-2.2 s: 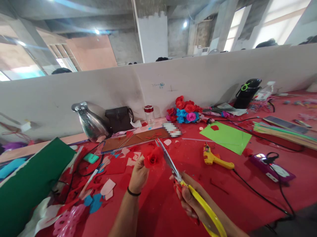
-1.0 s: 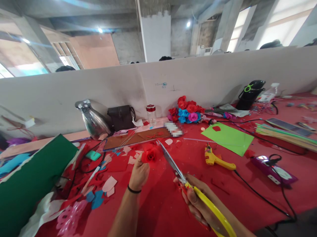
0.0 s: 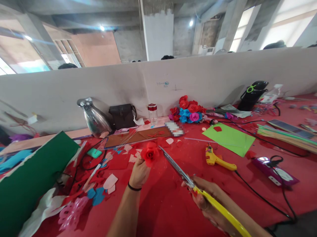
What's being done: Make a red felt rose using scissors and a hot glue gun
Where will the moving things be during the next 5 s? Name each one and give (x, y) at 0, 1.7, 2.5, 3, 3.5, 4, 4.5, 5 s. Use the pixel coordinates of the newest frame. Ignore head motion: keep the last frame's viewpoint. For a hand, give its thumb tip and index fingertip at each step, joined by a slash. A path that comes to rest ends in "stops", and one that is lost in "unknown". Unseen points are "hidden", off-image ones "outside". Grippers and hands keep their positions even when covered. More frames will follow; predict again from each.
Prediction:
red felt rose: (150, 154) (153, 157) (153, 158) (150, 158) (155, 161) (152, 158) (153, 149) (151, 147)
scissors with yellow and red handles: (192, 185) hidden hidden (182, 165) (185, 166) stops
left hand: (154, 159)/(150, 154) (155, 161)/(153, 156) (155, 160)/(153, 155) (149, 157)/(151, 155) (159, 161)/(155, 159) (156, 158)/(153, 159) (155, 154)/(155, 153) (157, 153)/(155, 157)

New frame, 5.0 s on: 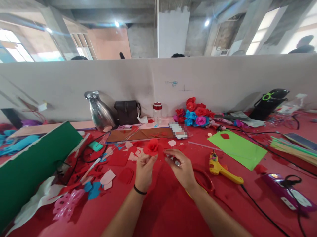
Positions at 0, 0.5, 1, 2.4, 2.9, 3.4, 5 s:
red felt rose: (152, 147) (161, 146) (160, 157) (110, 140) (112, 139) hidden (135, 147)
left hand: (158, 154)/(155, 159) (164, 156)/(162, 154) (164, 160)/(162, 164) (118, 143)/(117, 144) (113, 146)/(114, 145) unknown
right hand: (167, 158)/(164, 154) (164, 159)/(161, 159) (165, 161)/(162, 163) (175, 153)/(176, 160) (128, 176)/(133, 171) (162, 159)/(162, 161) (163, 150)/(160, 149)

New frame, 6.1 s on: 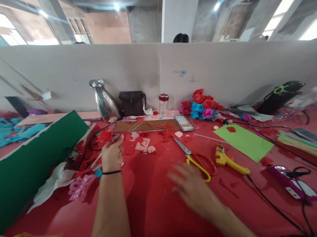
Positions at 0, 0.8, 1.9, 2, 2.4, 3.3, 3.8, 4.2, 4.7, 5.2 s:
red felt rose: (105, 137) (153, 138) (156, 138) (155, 137) (153, 137) (150, 165) stops
yellow hot glue gun: (226, 159) (226, 159) (226, 159) (226, 159) (226, 159) (226, 159) (179, 184) (177, 183) (179, 180) (177, 190)
red felt petal: hidden (171, 148) (172, 146) (171, 146) (173, 145) (161, 173) (156, 171) stops
left hand: (128, 134)/(121, 140) (167, 146)/(163, 148) (171, 145)/(165, 148) (171, 145)/(164, 148) (168, 145)/(162, 147) (159, 176)/(155, 179) (157, 177)/(156, 180) stops
right hand: (180, 188)/(172, 178) (176, 144)/(173, 145) (174, 145)/(173, 150) (176, 145)/(174, 148) (182, 145)/(180, 147) (218, 166)/(218, 162) (177, 193)/(181, 200) (174, 191)/(177, 194) (176, 188)/(178, 192) (178, 195)/(184, 191)

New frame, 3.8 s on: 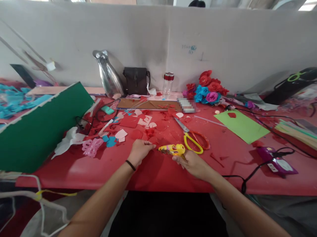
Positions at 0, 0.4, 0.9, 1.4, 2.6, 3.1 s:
red felt rose: (150, 133) (150, 133) (150, 133) (150, 133) (162, 114) (169, 114)
yellow hot glue gun: (174, 150) (172, 149) (174, 148) (172, 155) (215, 135) (215, 135)
left hand: (155, 146)/(154, 149) (156, 146)/(155, 148) (155, 147)/(155, 149) (156, 146)/(155, 149) (168, 123)/(167, 125) (171, 122)/(168, 122)
right hand: (172, 155)/(174, 163) (169, 154)/(171, 159) (171, 153)/(173, 158) (172, 159)/(177, 158) (176, 121)/(174, 116) (182, 117)/(178, 117)

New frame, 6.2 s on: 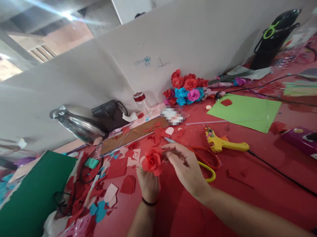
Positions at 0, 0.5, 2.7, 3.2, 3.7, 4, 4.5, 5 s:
red felt rose: (153, 161) (151, 162) hidden (148, 164) (151, 156) (150, 151) (152, 152) (153, 151)
right hand: (165, 154)/(161, 150) (156, 162)/(160, 152) (162, 162)/(156, 161) (156, 166)/(155, 164) (158, 163)/(156, 160) (159, 160)/(156, 159) (161, 159)/(159, 160) (160, 159)/(160, 161)

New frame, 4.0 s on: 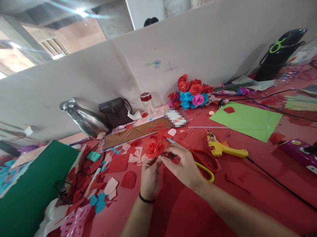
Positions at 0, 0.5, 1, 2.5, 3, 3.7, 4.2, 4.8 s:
red felt rose: (155, 148) (157, 149) (157, 149) (156, 161) (151, 153) (158, 157) (148, 153) (157, 145)
left hand: (164, 157)/(162, 157) (167, 158)/(164, 156) (167, 158)/(165, 153) (164, 159)/(160, 159) (162, 155)/(161, 158) (154, 156)/(157, 153) (156, 154)/(154, 156) (163, 156)/(162, 155)
right hand: (163, 157)/(160, 156) (164, 156)/(162, 157) (164, 157)/(163, 158) (167, 148)/(167, 159) (171, 145)/(168, 157) (169, 149)/(169, 156) (167, 150)/(168, 155) (165, 153)/(164, 153)

